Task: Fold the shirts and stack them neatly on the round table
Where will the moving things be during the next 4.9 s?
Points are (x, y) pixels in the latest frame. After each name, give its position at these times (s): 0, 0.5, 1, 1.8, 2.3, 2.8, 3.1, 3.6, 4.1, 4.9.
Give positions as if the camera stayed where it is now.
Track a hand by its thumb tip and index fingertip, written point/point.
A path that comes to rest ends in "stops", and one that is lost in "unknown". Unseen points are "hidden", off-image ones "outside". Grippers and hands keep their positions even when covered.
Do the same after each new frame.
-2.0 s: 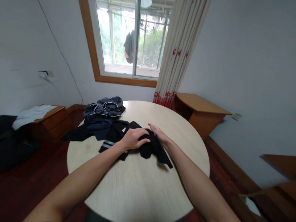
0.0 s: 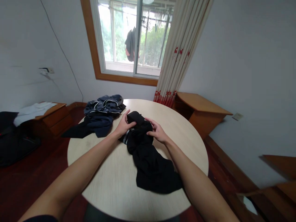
black polo shirt with striped sleeve: (149, 154) (152, 152) (152, 155) (152, 160) (150, 165) (149, 164) (146, 153) (150, 159) (149, 153) (151, 154)
left hand: (137, 122)/(133, 112) (129, 117)/(128, 115) unknown
right hand: (146, 133)/(144, 119) (158, 125)/(155, 121) (157, 120)/(158, 122) (141, 134)/(139, 128) (150, 128)/(149, 126) (148, 130)/(147, 127) (164, 118)/(166, 117) (169, 121)/(170, 122) (178, 119)/(179, 118) (183, 118)/(184, 120)

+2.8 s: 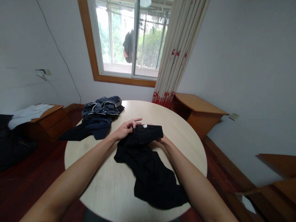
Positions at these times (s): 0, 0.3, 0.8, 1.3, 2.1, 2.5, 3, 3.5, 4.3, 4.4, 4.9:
black polo shirt with striped sleeve: (148, 165) (145, 155) (149, 160) (148, 155) (150, 155) (150, 139) (154, 133) (145, 131) (141, 130) (141, 130) (145, 125)
left hand: (138, 130)/(133, 129) (123, 112)/(118, 114) (131, 131)/(128, 125) (120, 118)/(120, 118) (121, 118)/(124, 117) (117, 92)/(118, 90) (147, 132)/(146, 128) (129, 133)/(128, 126) (144, 163)/(144, 154) (143, 158)/(142, 154) (132, 128)/(129, 130)
right hand: (147, 131)/(146, 128) (162, 119)/(164, 118) (168, 121)/(169, 122) (176, 120)/(177, 119) (182, 119)/(182, 121) (192, 92)/(191, 95) (162, 125)/(162, 123) (161, 129)/(162, 126) (161, 134)/(158, 132) (162, 132)/(160, 131) (164, 134)/(159, 126)

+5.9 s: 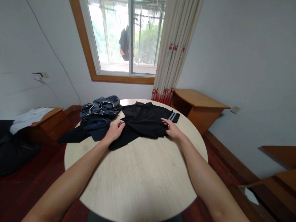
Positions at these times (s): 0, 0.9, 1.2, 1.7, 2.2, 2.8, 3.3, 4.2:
black polo shirt with striped sleeve: (142, 123) (144, 123) (148, 146) (147, 146) (150, 152) (149, 153) (149, 155) (150, 148)
left hand: (125, 123)/(125, 125) (125, 128)/(124, 131) (126, 130)/(129, 135) (132, 136)/(133, 129) (138, 144)/(136, 134) (139, 144)/(136, 134) (142, 141)/(139, 135) (126, 118)/(124, 119)
right hand: (165, 129)/(160, 121) (177, 116)/(171, 118) (182, 117)/(178, 124) (160, 124)/(164, 122) (167, 129)/(170, 125) (155, 118)/(155, 118) (157, 122)/(159, 119) (171, 117)/(175, 117)

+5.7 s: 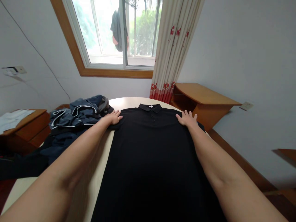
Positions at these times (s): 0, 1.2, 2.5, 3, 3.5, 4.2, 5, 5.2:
black polo shirt with striped sleeve: (152, 160) (152, 165) (148, 169) (149, 176) (148, 170) (148, 163) stops
left hand: (123, 116)/(121, 111) (149, 131)/(147, 123) (110, 127)/(102, 122) (126, 133)/(133, 125) (116, 120)/(117, 114) (117, 114)/(117, 113) (127, 117)/(128, 115) (130, 116)/(131, 116)
right hand: (175, 113)/(180, 111) (151, 122)/(155, 118) (164, 132)/(166, 128) (164, 132)/(165, 128) (164, 133)/(165, 128) (137, 135)/(133, 128) (134, 134)/(128, 131) (136, 129)/(132, 124)

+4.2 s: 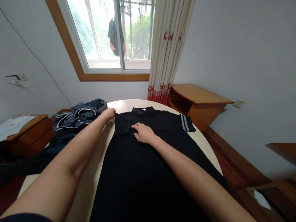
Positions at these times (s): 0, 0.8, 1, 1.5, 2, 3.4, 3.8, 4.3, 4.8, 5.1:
black polo shirt with striped sleeve: (146, 160) (146, 158) (145, 158) (146, 158) (146, 160) (142, 156) (142, 156) (141, 154) stops
left hand: (116, 116)/(116, 115) (125, 118)/(126, 116) (127, 117)/(129, 117) (125, 114)/(127, 113) (126, 121)/(125, 117) (124, 118)/(121, 114) (137, 125)/(134, 119) (154, 132)/(153, 125) (152, 131)/(153, 128) (150, 129)/(151, 127)
right hand: (135, 134)/(130, 128) (132, 133)/(126, 131) (133, 129)/(129, 125) (133, 122)/(133, 116) (132, 122)/(134, 119) (150, 121)/(149, 122) (172, 120)/(175, 118) (175, 118)/(183, 117) (177, 115)/(177, 112) (163, 113)/(163, 113)

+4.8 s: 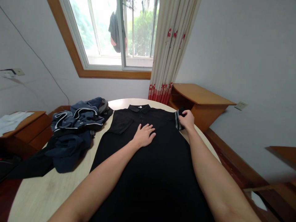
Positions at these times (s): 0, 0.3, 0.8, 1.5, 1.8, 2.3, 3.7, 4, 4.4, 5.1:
left hand: (155, 133)/(156, 130) (153, 131)/(154, 128) (153, 133)/(154, 130) (154, 134)/(155, 130) (155, 135)/(155, 130) (126, 117)/(123, 113) (138, 157)/(138, 144) (117, 164)/(116, 149) (144, 181)/(142, 161) (104, 178)/(96, 156)
right hand: (181, 116)/(181, 113) (167, 115)/(167, 114) (162, 121)/(164, 117) (161, 112)/(165, 109) (159, 114)/(164, 110) (156, 116)/(160, 113) (147, 143)/(149, 134) (176, 147)/(178, 138) (146, 161)/(147, 148) (174, 159)/(175, 149)

